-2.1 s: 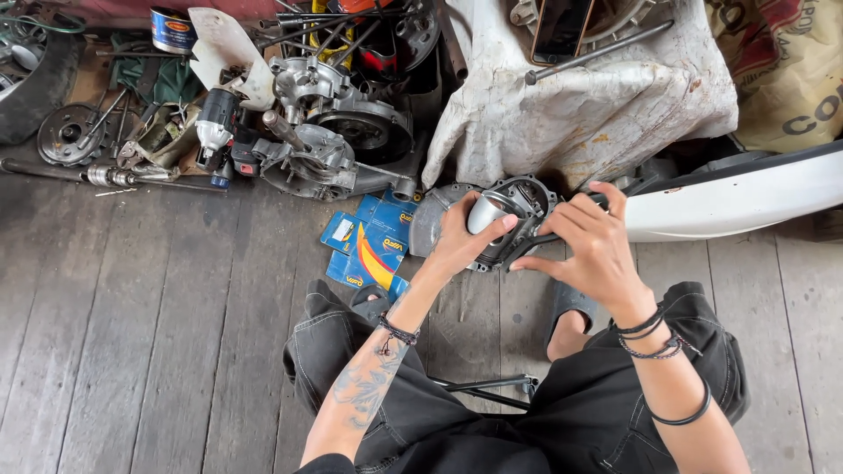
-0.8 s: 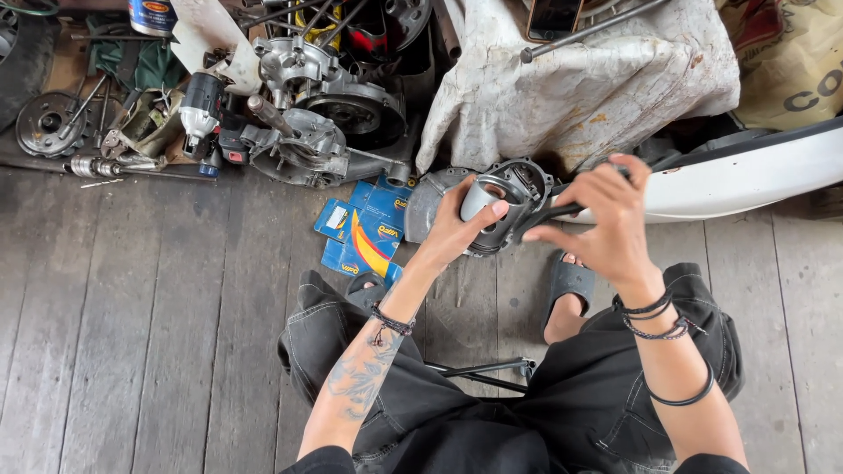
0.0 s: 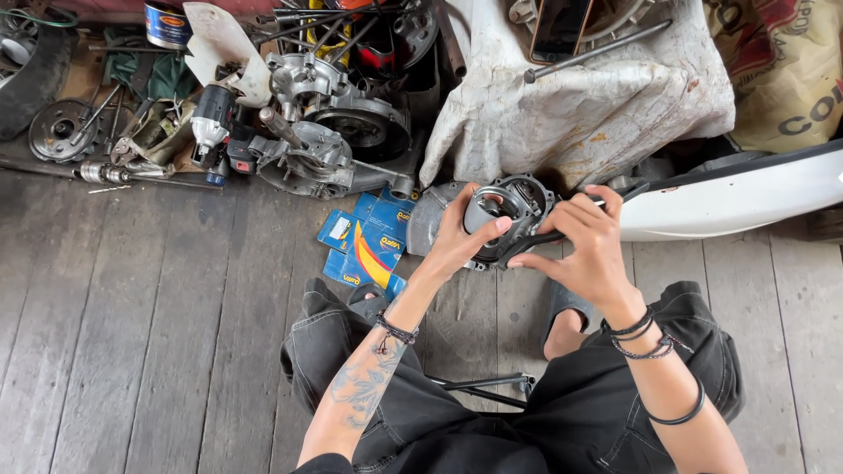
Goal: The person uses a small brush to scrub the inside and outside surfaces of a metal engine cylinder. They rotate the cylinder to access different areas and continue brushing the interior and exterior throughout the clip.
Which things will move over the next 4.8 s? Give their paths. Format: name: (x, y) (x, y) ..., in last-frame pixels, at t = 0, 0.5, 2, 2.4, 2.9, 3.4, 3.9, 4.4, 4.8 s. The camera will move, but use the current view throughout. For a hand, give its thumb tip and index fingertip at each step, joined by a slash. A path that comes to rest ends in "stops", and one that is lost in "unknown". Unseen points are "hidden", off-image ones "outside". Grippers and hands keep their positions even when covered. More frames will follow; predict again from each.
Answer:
small black brush: (553, 234) (553, 232) (569, 218) (575, 209) (569, 221) (574, 213) (547, 234) (577, 210) (560, 223)
left hand: (511, 220)/(498, 203) (510, 217)/(496, 202) (494, 206)/(503, 175) (499, 213)/(497, 177) (499, 216)/(495, 179) (506, 220)/(493, 177) (496, 210)/(493, 176) (485, 201)/(506, 176) (477, 200)/(498, 176)
right hand: (508, 259)/(545, 235) (507, 255)/(543, 234) (525, 232)/(558, 213) (533, 228)/(567, 211) (523, 241)/(557, 218) (526, 237)/(562, 214) (502, 260)/(536, 232) (530, 232)/(568, 213) (514, 251)/(547, 225)

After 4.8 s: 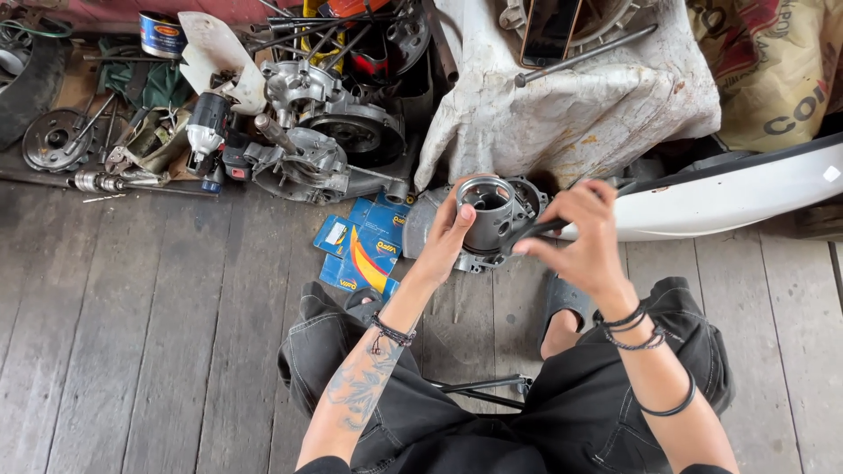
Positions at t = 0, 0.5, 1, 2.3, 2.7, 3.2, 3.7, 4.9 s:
metal engine cylinder: (486, 215) (486, 216) (496, 218) (494, 231) stops
small black brush: (553, 225) (546, 225) (565, 219) (574, 215) (565, 220) (561, 225) stops
left hand: (471, 203)/(491, 179) (495, 226)/(485, 188) (489, 212)/(489, 193) (501, 213)/(501, 199) (481, 192)/(494, 190) (485, 195)/(490, 207) (473, 191)/(486, 198) (492, 200)/(499, 196)
right hand: (508, 252)/(540, 227) (508, 248)/(543, 228) (514, 237)/(551, 224) (524, 231)/(558, 219) (525, 218)/(546, 217) (526, 226)/(544, 231) stops

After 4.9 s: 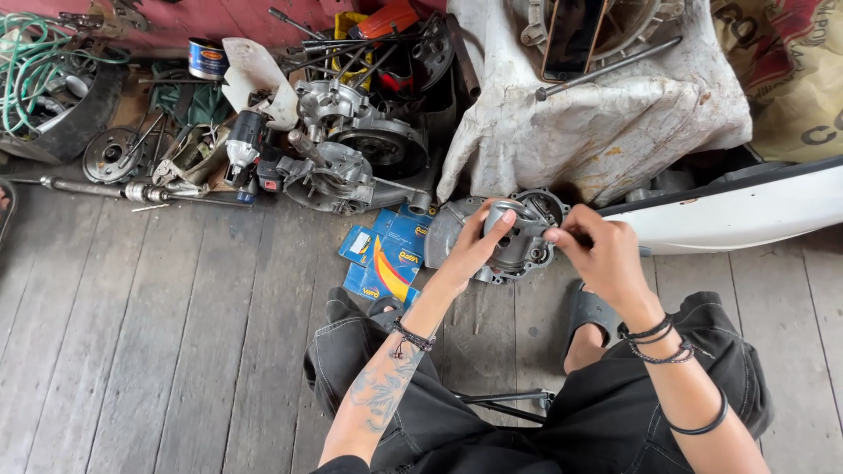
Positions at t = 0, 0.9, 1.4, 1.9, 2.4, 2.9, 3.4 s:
metal engine cylinder: (510, 237) (504, 232) (503, 230) (504, 232) (504, 231) (498, 225) (496, 222)
small black brush: (577, 236) (567, 247) (560, 255) (571, 247) (577, 238) (561, 251) (547, 247)
left hand: (510, 210)/(517, 206) (503, 203)/(512, 198) (488, 197)/(506, 198) (493, 200)/(510, 199) (498, 199)/(514, 191) (511, 218)/(507, 202) (507, 215)/(503, 202)
right hand: (545, 237)/(565, 241) (533, 248)/(555, 247) (529, 253)/(551, 253) (535, 246)/(559, 246) (539, 243)/(563, 241) (526, 257)/(550, 252) (518, 263)/(538, 243)

